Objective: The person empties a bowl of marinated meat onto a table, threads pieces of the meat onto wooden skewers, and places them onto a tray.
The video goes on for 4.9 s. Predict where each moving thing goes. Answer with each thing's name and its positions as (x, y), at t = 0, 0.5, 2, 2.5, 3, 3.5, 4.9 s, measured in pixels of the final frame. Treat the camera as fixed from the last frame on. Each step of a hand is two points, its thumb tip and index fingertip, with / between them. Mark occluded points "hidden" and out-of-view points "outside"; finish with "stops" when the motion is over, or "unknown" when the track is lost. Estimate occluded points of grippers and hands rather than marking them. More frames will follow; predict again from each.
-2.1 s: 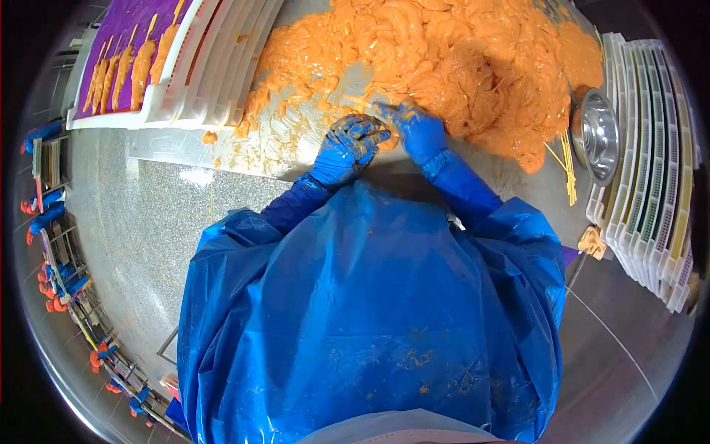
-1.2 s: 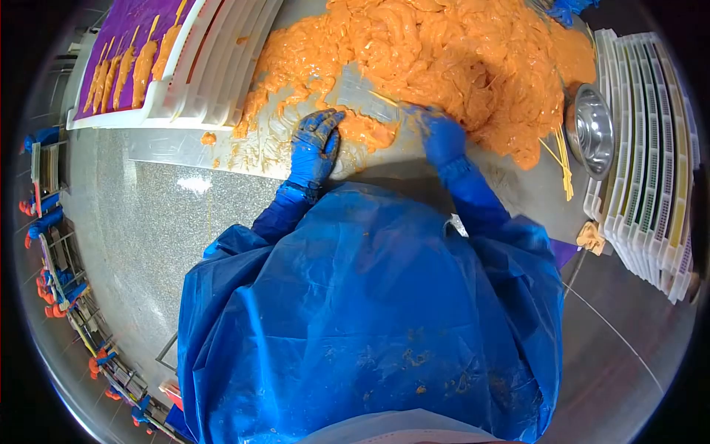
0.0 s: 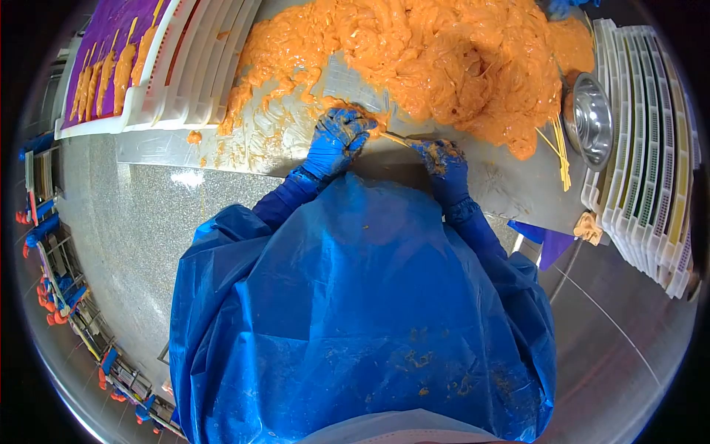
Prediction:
wooden skewer: (396, 139) (394, 139) (377, 128) (378, 130) (378, 130) (385, 133) (401, 102)
marinated meat piece: (371, 123) (367, 123) (357, 120) (356, 121) (356, 121) (356, 118) (358, 79)
left hand: (366, 136)/(371, 123) (353, 129)/(360, 117) (343, 123)/(351, 106) (336, 117)/(342, 105) (337, 119)/(345, 104) (342, 121)/(346, 91) (347, 169)/(364, 143)
right hand: (426, 153)/(418, 145) (419, 154)/(411, 143) (388, 137)/(378, 127) (390, 142)/(381, 132) (390, 140)/(381, 131) (399, 142)/(395, 128) (408, 109)/(403, 112)

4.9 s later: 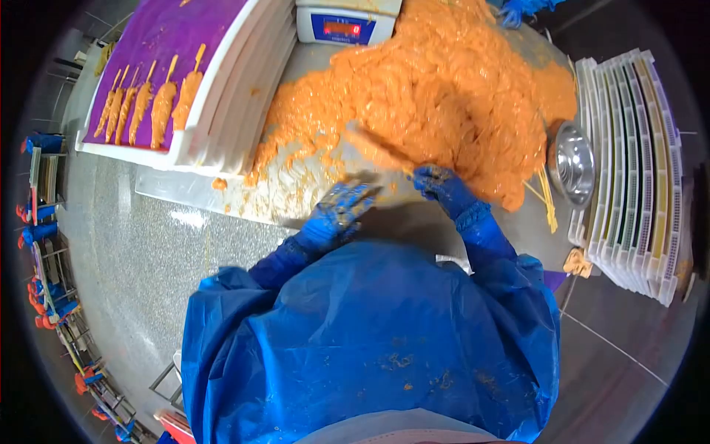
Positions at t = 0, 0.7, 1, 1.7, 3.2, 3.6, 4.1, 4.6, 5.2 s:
wooden skewer: (408, 169) (376, 6) (376, 6) hidden hidden hidden hidden hidden hidden
marinated meat piece: (375, 150) outside outside hidden hidden hidden hidden hidden hidden
wooden skewer: hidden hidden hidden (547, 191) (433, 207) (406, 200) (459, 196) (474, 195) (408, 220)
marinated meat piece: hidden hidden hidden (393, 176) (403, 191) (404, 187) (402, 185) (418, 198) (400, 202)
left hand: (362, 226)/(378, 204) (379, 211)/(399, 175) (438, 181)/(460, 170) (375, 179)/(377, 164) (386, 196)/(401, 188) (391, 192)/(401, 189) (388, 182)/(400, 167) (389, 199)/(413, 192) (390, 207)/(399, 196)
right hand: (415, 175)/(410, 177) (425, 88)/(412, 87) (536, 193)/(539, 185) (544, 208)/(544, 203) (453, 225)/(451, 218) (436, 209)/(429, 201) (472, 220)/(468, 211) (479, 224)/(481, 212) (447, 244)/(442, 239)

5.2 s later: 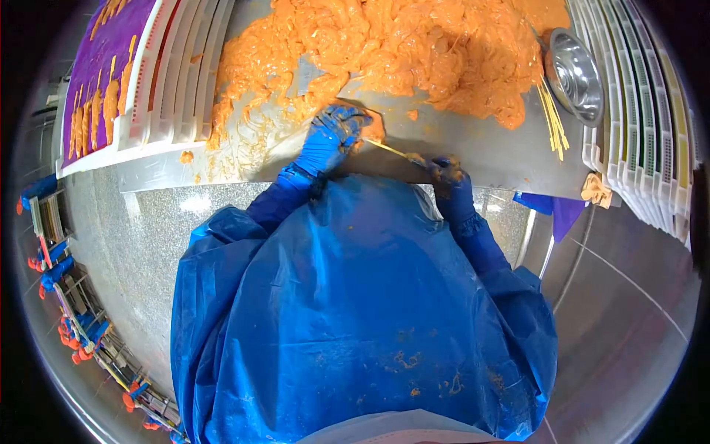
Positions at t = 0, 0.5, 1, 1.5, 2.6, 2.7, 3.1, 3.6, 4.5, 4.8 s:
wooden skewer: (387, 149) (422, 128) (414, 134) (409, 134) (399, 130) (400, 130) (393, 129) (390, 129) (395, 134) (388, 131)
marinated meat piece: (371, 128) (381, 121) (384, 123) (383, 123) (373, 121) stops
left hand: (359, 136)/(368, 122) (364, 132)/(376, 116) (375, 126)/(387, 114) (376, 127)/(387, 115) (362, 125)/(368, 109) (363, 125)/(368, 109) (363, 124)/(368, 107) (355, 124)/(361, 108) (371, 151)/(377, 100) (374, 152)/(378, 99)
right hand: (437, 170)/(431, 165) (452, 165)/(445, 149) (453, 158)/(438, 142) (448, 156)/(431, 142) (437, 153)/(417, 133) (439, 153)/(420, 133) (421, 146)/(403, 129) (417, 145)/(399, 129) (412, 143)/(405, 134) (399, 141)/(395, 130)

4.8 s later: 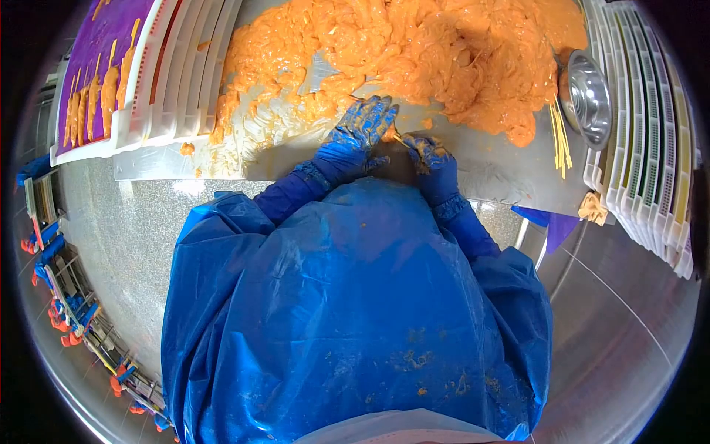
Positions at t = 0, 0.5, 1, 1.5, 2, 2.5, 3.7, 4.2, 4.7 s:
wooden skewer: hidden hidden outside outside hidden hidden outside hidden (104, 57)
marinated meat piece: hidden hidden outside outside hidden hidden outside hidden (111, 90)
wooden skewer: (401, 140) (423, 157) outside outside hidden hidden hidden hidden hidden
marinated meat piece: (387, 131) (386, 129) outside outside hidden hidden hidden hidden hidden
left hand: (385, 159)/(395, 108) (351, 159)/(358, 123) (281, 131)/(281, 103) (266, 132)/(264, 107) (225, 144)/(226, 123) (219, 147)/(219, 131) (230, 137)/(232, 123) (207, 169)/(204, 146) (190, 173)/(182, 152)
right hand: (411, 151)/(408, 139) (425, 157)/(422, 152) outside outside unknown

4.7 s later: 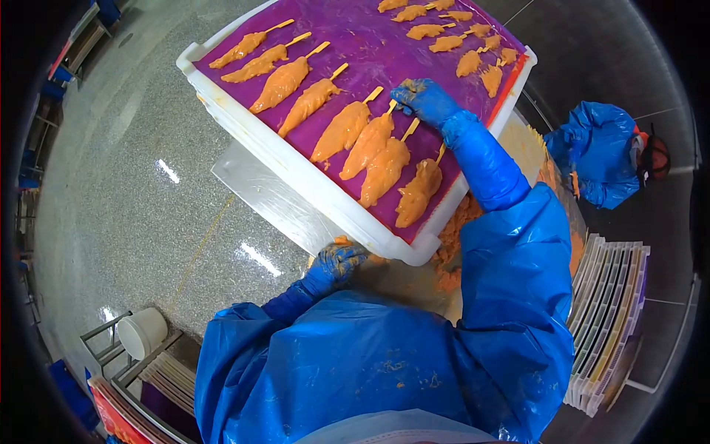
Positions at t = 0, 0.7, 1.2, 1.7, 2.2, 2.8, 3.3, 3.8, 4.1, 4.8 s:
left hand: (353, 272)/(367, 257) (356, 265)/(365, 256) (357, 264)/(367, 253) (356, 263)/(365, 254) (356, 265)/(366, 254) (357, 263)/(366, 255) (357, 263)/(365, 255) (367, 274)/(378, 264) (465, 302)/(482, 284) (444, 297)/(452, 289)
right hand: (390, 94)/(394, 102) (398, 171)/(398, 161) (362, 135)/(364, 128) (356, 133)/(351, 127) (418, 159)/(403, 155) (421, 171)/(421, 156) (418, 203)/(420, 194) (484, 236)/(480, 229) (490, 295)/(487, 288) (523, 341)/(526, 339)

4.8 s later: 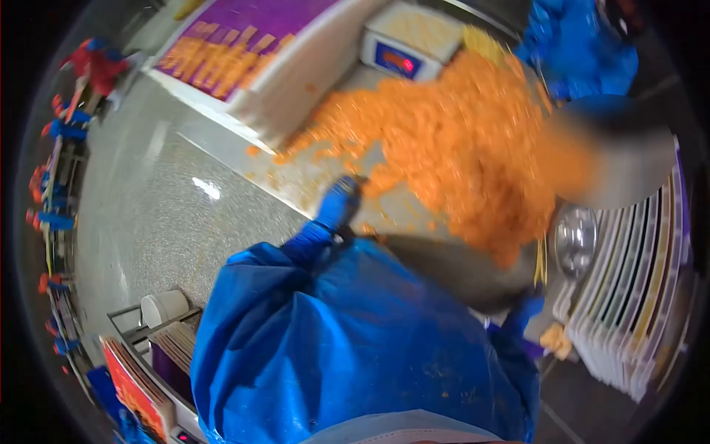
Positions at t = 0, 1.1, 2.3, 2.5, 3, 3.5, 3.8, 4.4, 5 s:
wooden skewer: hidden (556, 250) (432, 197) (384, 182) (418, 195) (408, 213) (402, 199) (396, 193) (434, 207)
marinated meat piece: hidden (378, 183) (377, 194) (354, 184) (393, 202) (384, 198) (393, 207) stops
left hand: (358, 195)/(366, 184) (320, 186)/(335, 175) (360, 198)/(373, 180) (338, 180)/(345, 163) (373, 202)/(384, 193) (363, 182)/(371, 174) (387, 211)/(397, 204) (387, 212)/(398, 205) (385, 202)/(394, 192)
right hand: (532, 283)/(538, 282) (553, 264)/(558, 266) (440, 240)/(440, 230) (409, 219)/(409, 207) (434, 237)/(436, 228) (428, 249)/(430, 238) (422, 242)/(420, 227) (421, 228)/(413, 214) (446, 251)/(447, 240)

